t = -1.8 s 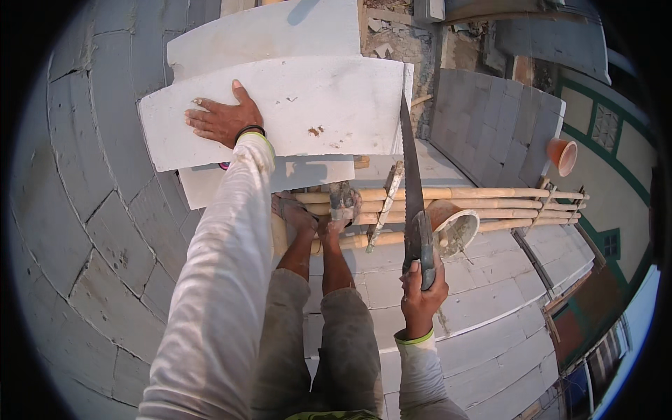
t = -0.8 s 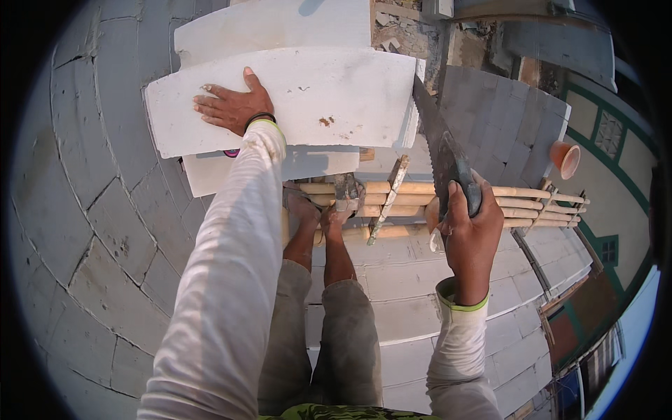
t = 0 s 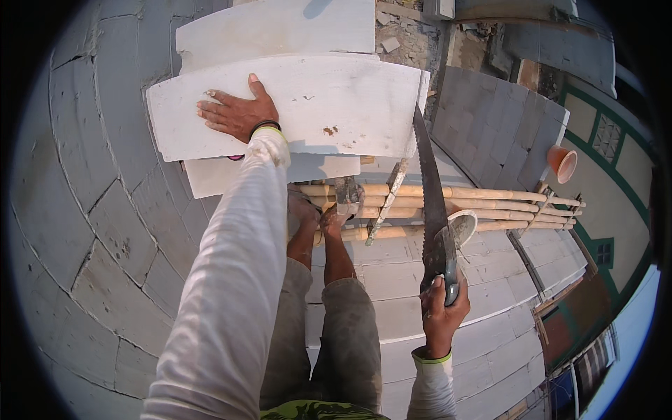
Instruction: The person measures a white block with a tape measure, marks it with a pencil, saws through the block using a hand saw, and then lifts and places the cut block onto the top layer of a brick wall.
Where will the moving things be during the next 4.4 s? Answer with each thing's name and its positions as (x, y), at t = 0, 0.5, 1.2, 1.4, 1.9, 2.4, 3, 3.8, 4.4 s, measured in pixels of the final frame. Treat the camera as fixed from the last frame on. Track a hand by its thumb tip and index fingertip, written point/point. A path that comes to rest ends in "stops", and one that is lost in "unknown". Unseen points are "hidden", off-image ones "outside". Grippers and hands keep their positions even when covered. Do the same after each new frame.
hand saw: (436, 210) (425, 213) (424, 151) (411, 217) (430, 230) (435, 227) (432, 173) (429, 231) (422, 188)
right hand: (440, 265)/(447, 247) (428, 265)/(436, 251) (415, 216)/(427, 204) (405, 274)/(417, 261) (427, 285)/(439, 270) (437, 278)/(445, 263) (438, 219)/(445, 209) (426, 275)/(434, 260) (420, 226)/(432, 213)

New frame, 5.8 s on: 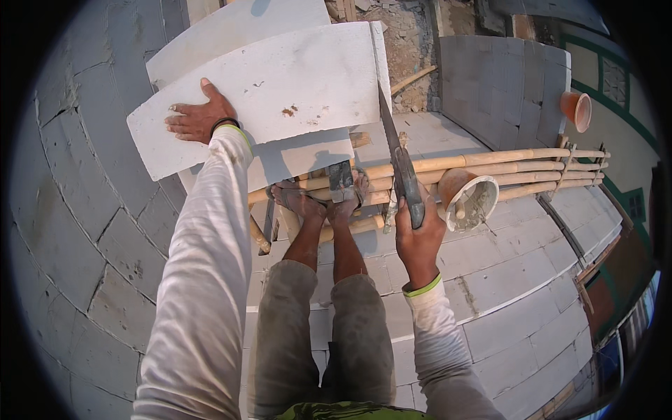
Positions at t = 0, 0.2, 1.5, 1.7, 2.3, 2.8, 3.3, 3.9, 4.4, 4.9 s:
hand saw: (397, 152) (393, 133) (382, 125) (391, 211) (386, 158) (400, 201) (394, 179) (390, 114) (395, 143) (395, 175)
right hand: (404, 210)/(415, 189) (398, 185)/(409, 166) (374, 186)/(395, 163) (390, 276)/(414, 248) (370, 220)/(400, 191) (376, 269)/(406, 233) (390, 220)/(410, 198) (386, 166)/(404, 153) (377, 188)/(398, 166) (385, 248)/(409, 224)

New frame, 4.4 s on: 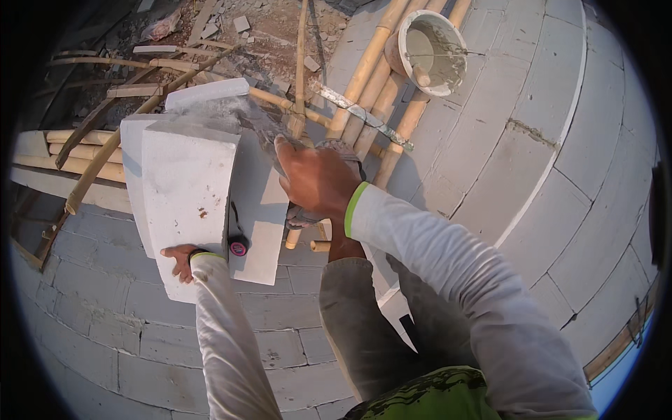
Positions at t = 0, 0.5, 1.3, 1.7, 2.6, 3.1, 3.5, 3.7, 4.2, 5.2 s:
white concrete block: hidden hidden (202, 198) (194, 206) (202, 196) (202, 198) (201, 198) (193, 205) (190, 213) (196, 212)
hand saw: (268, 136) (295, 165) (292, 138) (303, 163) (214, 128) (223, 134) (304, 133) (348, 137) (324, 246) (256, 224)
right hand: (301, 180)/(296, 143) (358, 220)/(348, 183) (329, 174)/(317, 147) (329, 180)/(316, 154) (230, 171)/(216, 134) (233, 178)/(223, 139) (341, 175)/(338, 147) (411, 203)/(409, 180) (372, 250)/(371, 234) (221, 118)/(231, 110)

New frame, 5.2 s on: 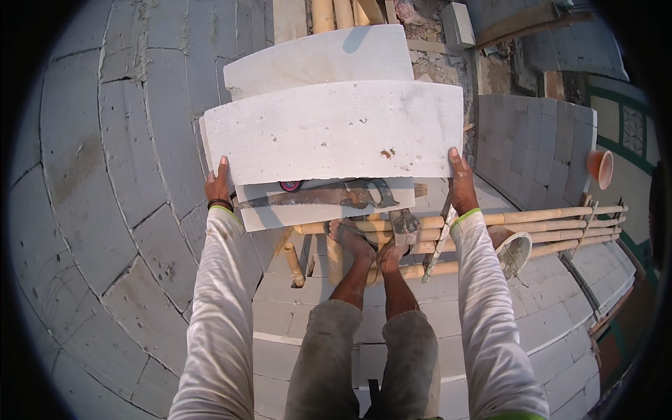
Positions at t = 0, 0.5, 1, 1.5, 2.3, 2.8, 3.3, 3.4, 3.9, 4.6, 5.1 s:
white concrete block: (336, 131) (320, 161) (331, 132) (325, 147) (316, 379) (283, 382) (264, 371) (263, 370) (294, 377) (301, 362) (297, 325)
left hand: (222, 158)/(210, 168) (181, 162)/(174, 177) (256, 180)/(226, 128) (302, 177)/(301, 120) (327, 386)/(286, 362) (302, 386)/(257, 372) (289, 378)/(269, 381) (287, 377)/(273, 381) (307, 378)/(303, 388) (333, 367)/(324, 378) (312, 321)/(303, 326)
right hand: (454, 149)/(444, 147) (455, 141)/(446, 163) (441, 216)/(442, 214) (415, 379)/(410, 377) (527, 349)/(520, 341) (610, 289)/(604, 276) (565, 270)/(558, 257) (554, 267)/(547, 255) (482, 298)/(484, 287) (325, 376)/(319, 353) (277, 338)/(265, 302)

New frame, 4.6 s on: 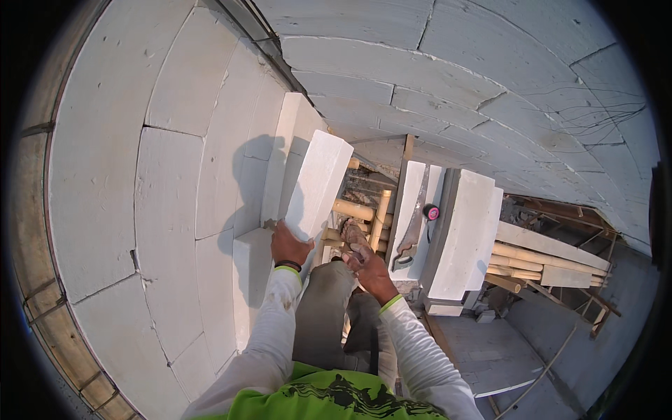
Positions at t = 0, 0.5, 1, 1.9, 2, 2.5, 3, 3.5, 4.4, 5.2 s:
white concrete block: (310, 205) (367, 225) (432, 239) (433, 237) (434, 237) (443, 234) (443, 234) (436, 233) (338, 204) (312, 173)
left hand: (310, 242)/(281, 222) (358, 229)/(349, 216) (451, 243)/(457, 229) (339, 275)/(334, 256) (284, 287)/(274, 274) (301, 275)/(293, 271) (384, 205)/(385, 220) (393, 215)/(390, 227) (290, 279)/(296, 271) (288, 253)/(293, 245)
right hand: (344, 257)/(354, 246) (362, 203)/(407, 216) (465, 245)/(486, 244) (484, 232)/(489, 246) (487, 232)/(491, 248) (493, 230)/(495, 254) (487, 228)/(494, 259) (479, 225)/(477, 233) (344, 190)/(359, 189) (302, 157)/(312, 146)

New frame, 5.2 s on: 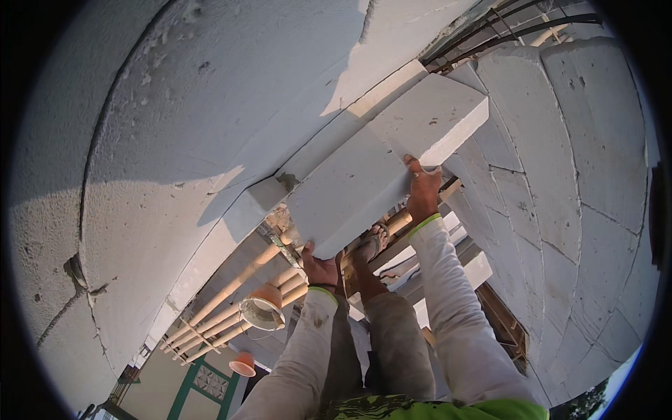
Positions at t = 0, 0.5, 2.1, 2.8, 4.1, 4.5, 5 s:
white concrete block: (383, 163) (387, 154) (364, 119) (335, 98) (313, 79) (311, 80) (321, 88)
left hand: (311, 243)/(316, 230) (307, 229)/(311, 217) (289, 304)/(276, 300) (358, 134)/(342, 93) (344, 115)/(325, 83) (344, 113)/(324, 81) (349, 118)/(329, 85)
right hand: (411, 159)/(424, 152) (410, 149)/(419, 143) (471, 303)/(475, 302) (333, 252)/(331, 244) (331, 273)/(324, 267) (326, 272)/(322, 267) (334, 272)/(330, 262)

